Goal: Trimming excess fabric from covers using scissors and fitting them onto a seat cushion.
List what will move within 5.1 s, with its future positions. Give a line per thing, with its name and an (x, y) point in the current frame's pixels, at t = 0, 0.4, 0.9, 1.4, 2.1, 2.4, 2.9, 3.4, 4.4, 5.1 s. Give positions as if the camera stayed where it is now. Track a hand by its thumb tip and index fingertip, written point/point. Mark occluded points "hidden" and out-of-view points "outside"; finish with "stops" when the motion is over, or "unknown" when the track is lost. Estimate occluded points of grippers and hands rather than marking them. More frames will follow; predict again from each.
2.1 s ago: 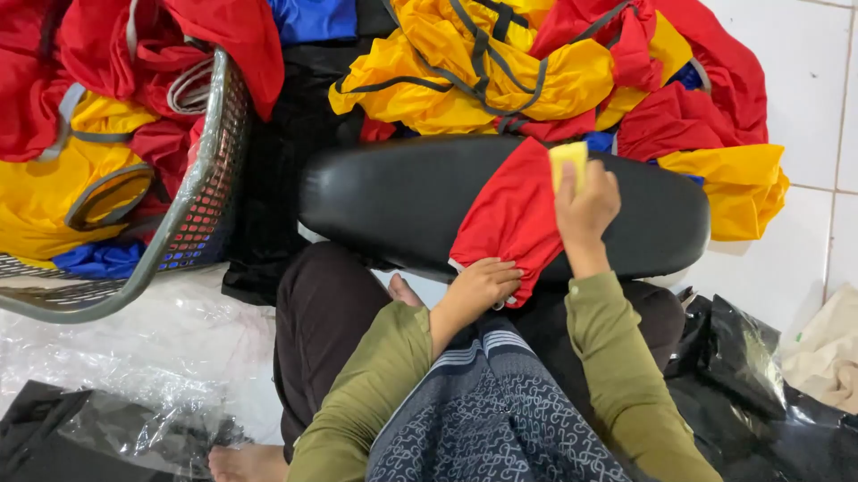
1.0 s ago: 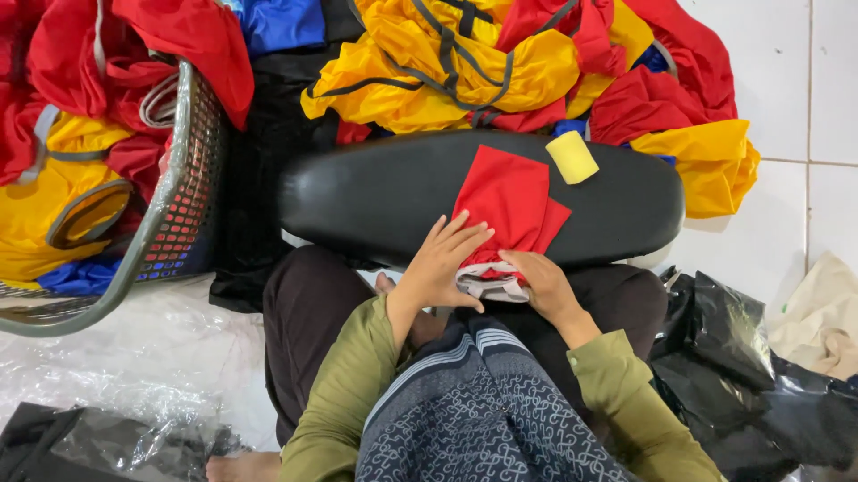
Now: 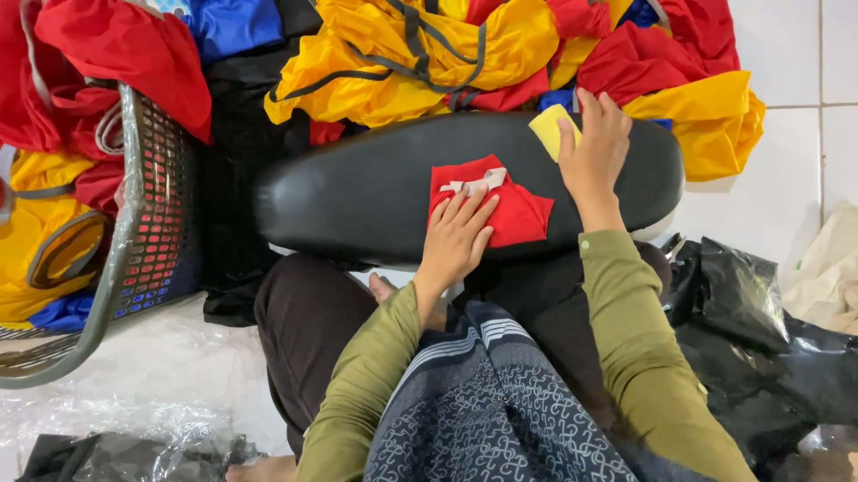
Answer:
red fabric cover: (488, 204) (470, 201) (466, 200) (489, 210) (468, 205) (478, 214) (475, 248) (496, 208) stops
yellow sponge: (554, 133) (500, 181) (505, 202) (568, 196) (488, 209) (543, 182) stops
left hand: (491, 229)/(497, 197) (504, 264)/(495, 199) (486, 223)/(492, 197) (467, 196)/(480, 209) (453, 200)/(469, 211) (457, 210)/(472, 222) (449, 293)/(406, 261) (258, 407)/(239, 384) (219, 374)/(217, 359) (333, 279)/(332, 276)
right hand: (564, 118)/(582, 90) (512, 192)/(502, 166) (513, 211)/(504, 213) (588, 198)/(609, 180) (501, 212)/(486, 208) (510, 214)/(525, 184) (480, 234)/(480, 225) (515, 193)/(508, 191) stops

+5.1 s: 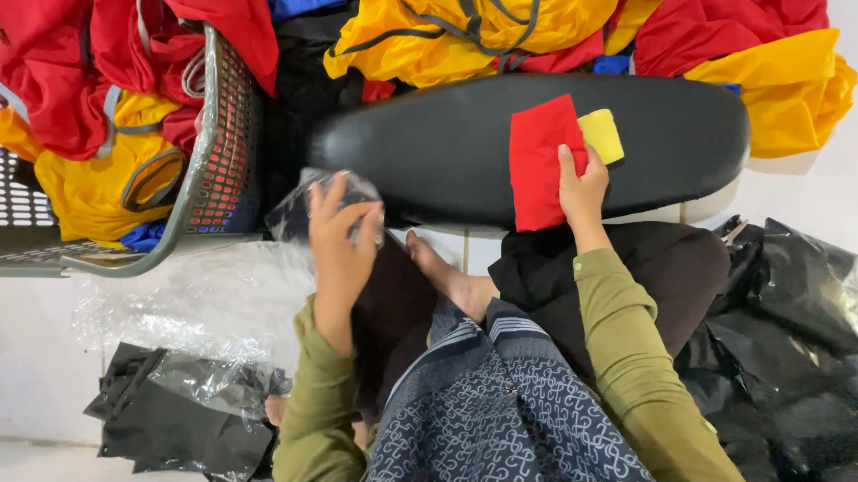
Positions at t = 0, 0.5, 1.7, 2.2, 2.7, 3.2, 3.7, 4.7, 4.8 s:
red fabric cover: (544, 162) (535, 158) (533, 232) (505, 218) (540, 179) (525, 234) (552, 249) (507, 195) (508, 200)
clear plastic bag: (326, 212) (445, 86) (458, 122) (440, 101) (428, 77) (441, 122) (461, 146) (515, 145) (517, 146)
left hand: (376, 207)/(375, 204) (480, 150)/(487, 136) (485, 184)/(484, 178) (444, 192)/(432, 189) (491, 151)/(486, 123) (492, 191)/(488, 187) (505, 230)/(503, 228) (486, 213)/(477, 204) (485, 213)/(477, 205)
right hand: (557, 142)/(560, 147) (553, 141)/(560, 144) (554, 209)/(574, 203) (539, 193)/(541, 194) (584, 157)/(593, 155) (553, 213)/(552, 212) (565, 230)/(564, 227) (517, 216)/(525, 205) (515, 225)/(524, 211)

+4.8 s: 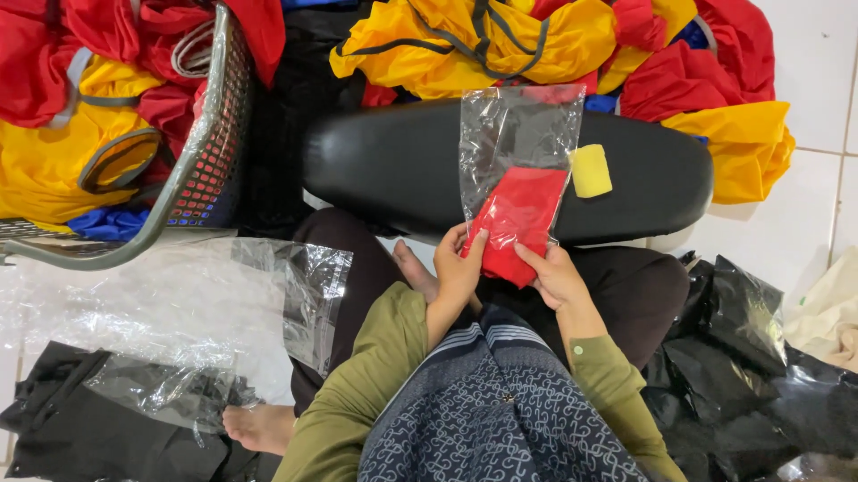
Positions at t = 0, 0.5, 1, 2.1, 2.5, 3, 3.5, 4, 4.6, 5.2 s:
red fabric cover: (519, 222) (520, 198) (506, 177) (494, 137) (494, 143) (487, 147) (484, 147) (491, 153) (490, 157) (481, 187)
clear plastic bag: (519, 170) (514, 177) (500, 172) (506, 180) (507, 178) (493, 182) (486, 179) (500, 179) (496, 192) (484, 219)
left hand: (484, 231)/(474, 222) (495, 241)/(489, 245) (501, 246)/(488, 249) (502, 265)/(490, 267) (454, 193)/(449, 177) (504, 165)/(507, 120) (495, 166)/(502, 127) (454, 209)/(481, 187) (471, 227)/(480, 207) (443, 212)/(451, 212)
right hand: (511, 245)/(517, 232) (525, 220)/(528, 216) (519, 217)/(513, 200) (500, 199)/(471, 181) (498, 264)/(481, 241) (503, 140)/(516, 102) (490, 159)/(505, 123) (583, 186)/(565, 167) (558, 223)/(536, 200) (529, 217)/(522, 220)

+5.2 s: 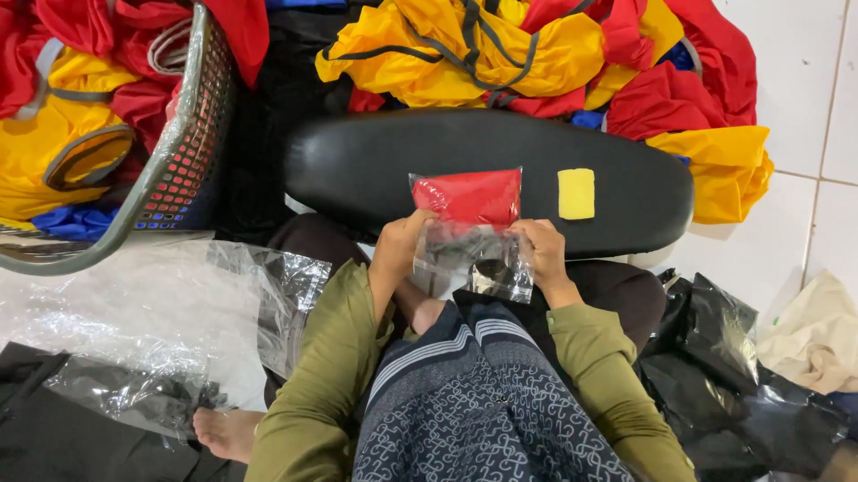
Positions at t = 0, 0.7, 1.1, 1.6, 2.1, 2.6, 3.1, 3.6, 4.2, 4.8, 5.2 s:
red fabric cover: (466, 198) (466, 200) (464, 197) (458, 187) (465, 189) (482, 192) (479, 182) (477, 187) (476, 183) (476, 176) (478, 174)
clear plastic bag: (469, 230) (463, 176) (468, 171) (461, 164) (465, 167) (482, 174) (478, 194) (477, 189) (476, 184) (476, 177) (479, 175)
left hand: (428, 223)/(436, 222) (413, 182)/(402, 166) (486, 208)/(495, 178) (477, 203)/(489, 174) (461, 179)/(460, 159) (451, 190)/(409, 131) (439, 210)/(442, 209) (436, 204)/(432, 208) (440, 200)/(427, 163) (459, 180)/(442, 145) (460, 179)/(439, 143)
right hand: (514, 230)/(507, 233) (506, 186)/(510, 207) (530, 177)/(538, 163) (470, 186)/(488, 145) (480, 180)/(523, 150) (504, 196)/(521, 175) (512, 223)/(517, 229) (513, 204)/(517, 216) (459, 199)/(450, 167) (458, 195)/(451, 163) (457, 190)/(450, 159)

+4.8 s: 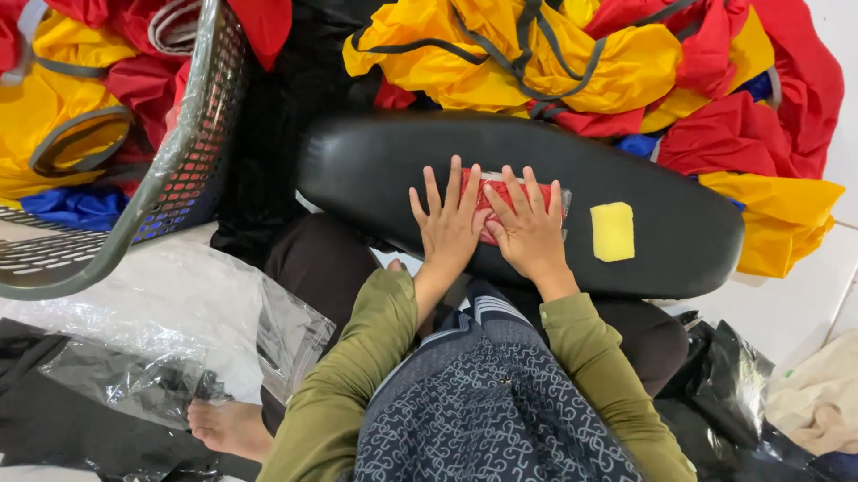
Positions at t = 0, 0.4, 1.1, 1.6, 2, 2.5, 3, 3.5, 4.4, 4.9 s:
red fabric cover: (509, 208) (512, 205) (502, 225) (510, 237) (511, 241) (509, 238) (506, 237) (507, 237) (512, 239) (537, 248)
clear plastic bag: (509, 208) (512, 205) (502, 225) (510, 237) (511, 241) (509, 238) (506, 237) (507, 237) (512, 239) (537, 248)
black plastic mailer bag: hidden hidden hidden hidden hidden (172, 400) outside (361, 325) (388, 198) (427, 232)
small clear plastic bag: (123, 378) (123, 378) (123, 378) (120, 380) (35, 412) (82, 386) (68, 457) outside stops
left hand: (490, 208)/(477, 169) (490, 203)/(474, 163) (240, 340)/(200, 330) (145, 400)/(151, 394) (72, 435)/(109, 401) (153, 416)/(159, 419) outside (307, 371)/(271, 355) (390, 206)/(343, 186) (492, 252)/(503, 221)
right hand: (486, 223)/(484, 188) (486, 218)/(483, 183) (497, 235)/(537, 185) (502, 242)/(547, 213) (506, 246)/(548, 216) (504, 243)/(546, 215) (499, 242)/(545, 213) (501, 242)/(547, 215) (503, 242)/(549, 215) (524, 251)/(570, 232)

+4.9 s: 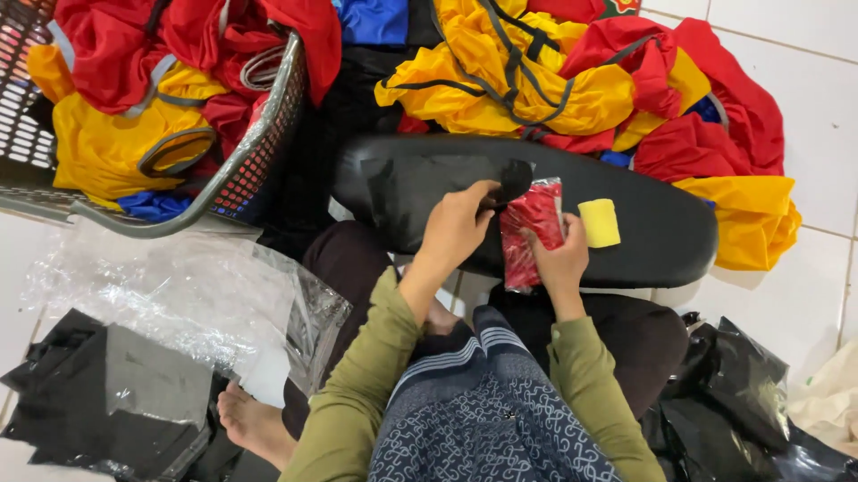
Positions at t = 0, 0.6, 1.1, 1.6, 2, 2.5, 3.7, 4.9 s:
red fabric cover: (531, 232) (556, 269) (565, 275) (579, 286) (570, 279) (564, 303) (499, 268) hidden
clear plastic bag: (531, 232) (556, 269) (565, 275) (579, 286) (570, 279) (564, 303) (499, 271) hidden
black plastic mailer bag: (436, 198) (453, 221) (470, 219) (478, 229) (488, 222) (518, 203) (481, 201) (466, 205)
left hand: (489, 212)/(496, 187) (524, 239)/(518, 247) (510, 228)/(514, 197) (509, 242)/(512, 216) (524, 244)/(539, 216) (543, 279)/(584, 248) (463, 237)/(497, 252) (421, 254)/(431, 212)
right hand: (520, 233)/(558, 217) (545, 264)/(583, 236) (555, 270)/(592, 243) (568, 277)/(616, 249) (558, 278)/(597, 253) (559, 296)/(576, 271) (499, 298)/(492, 280) (500, 267)/(500, 255)

